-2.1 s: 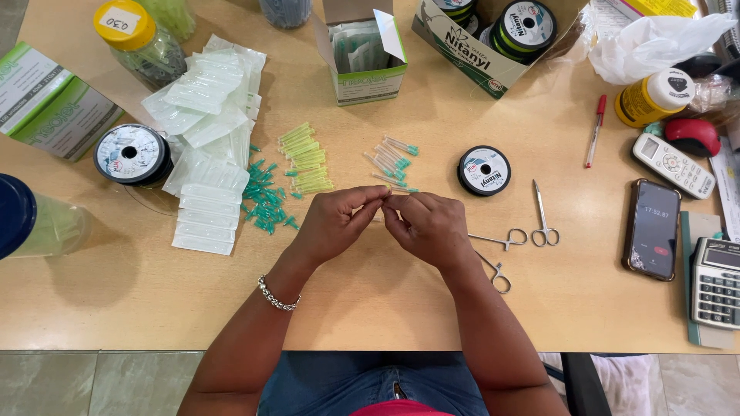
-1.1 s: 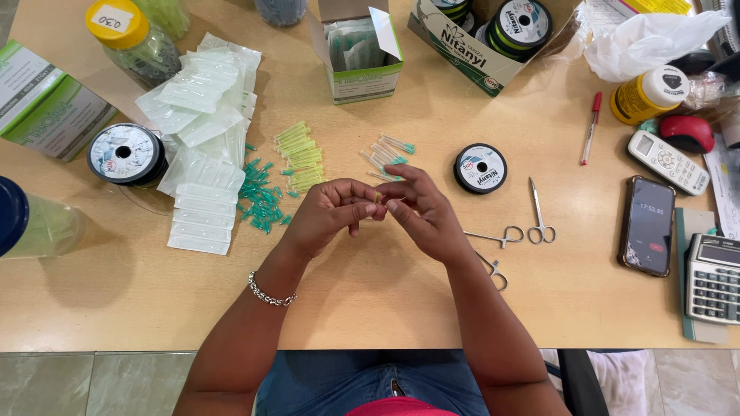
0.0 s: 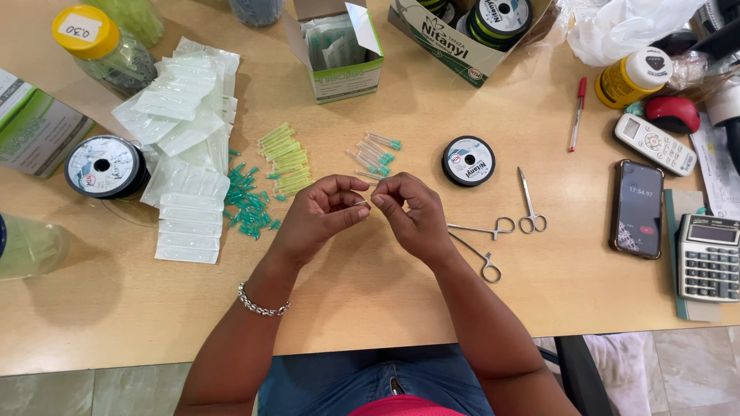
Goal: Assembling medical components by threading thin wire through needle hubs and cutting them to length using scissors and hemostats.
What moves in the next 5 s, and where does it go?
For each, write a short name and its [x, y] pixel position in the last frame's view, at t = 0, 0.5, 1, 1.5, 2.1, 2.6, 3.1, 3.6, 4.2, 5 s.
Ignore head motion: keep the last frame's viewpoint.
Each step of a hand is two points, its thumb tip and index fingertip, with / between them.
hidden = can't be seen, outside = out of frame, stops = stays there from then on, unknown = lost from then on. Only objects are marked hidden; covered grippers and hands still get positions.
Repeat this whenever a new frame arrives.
left hand: [370, 213]/[365, 188] [365, 201]/[364, 195] [367, 203]/[364, 200] [356, 200]/[357, 194] [365, 201]/[363, 200] [361, 199]/[359, 193] [363, 220]/[361, 207] [361, 196]/[360, 192] stops
right hand: [374, 195]/[375, 196] [379, 188]/[380, 192] [352, 212]/[354, 181] [359, 204]/[353, 190] [360, 206]/[353, 184] [363, 198]/[358, 193] [384, 183]/[380, 185] [381, 187]/[377, 190] [379, 190]/[376, 192] [375, 192]/[374, 192]

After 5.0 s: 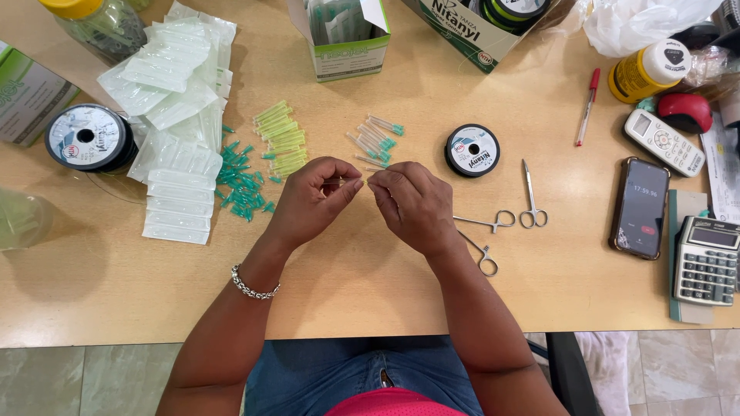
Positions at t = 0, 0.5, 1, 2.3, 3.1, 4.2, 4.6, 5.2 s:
left hand: [358, 183]/[355, 178] [366, 192]/[360, 182] [357, 184]/[358, 176] [362, 196]/[363, 197] [365, 192]/[373, 188] [362, 188]/[369, 181] [350, 179]/[358, 160] [313, 145]/[323, 138]
right hand: [374, 180]/[373, 179] [372, 182]/[370, 185] [369, 179]/[368, 178] [361, 197]/[359, 179] [365, 190]/[367, 182] [365, 184]/[366, 181] [358, 182]/[355, 174] [369, 190]/[366, 176]

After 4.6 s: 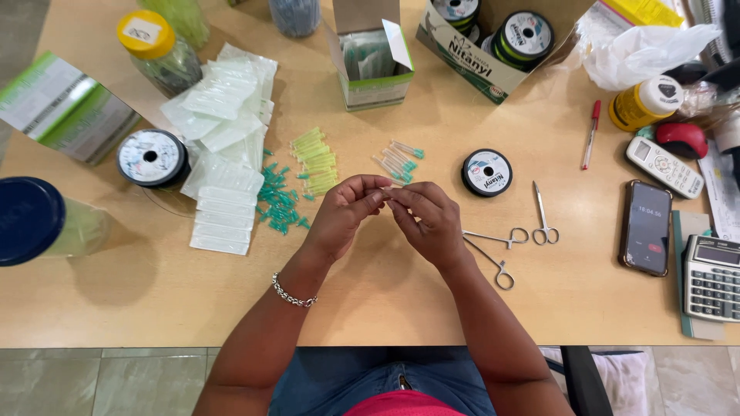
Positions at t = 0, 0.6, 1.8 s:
small needle with yellowish hub: [386, 192] hidden [419, 195]
left hand: [382, 196]/[389, 179] [351, 166]/[359, 160] [412, 196]/[404, 194]
right hand: [391, 198]/[390, 191] [402, 205]/[399, 192] [429, 200]/[430, 195]

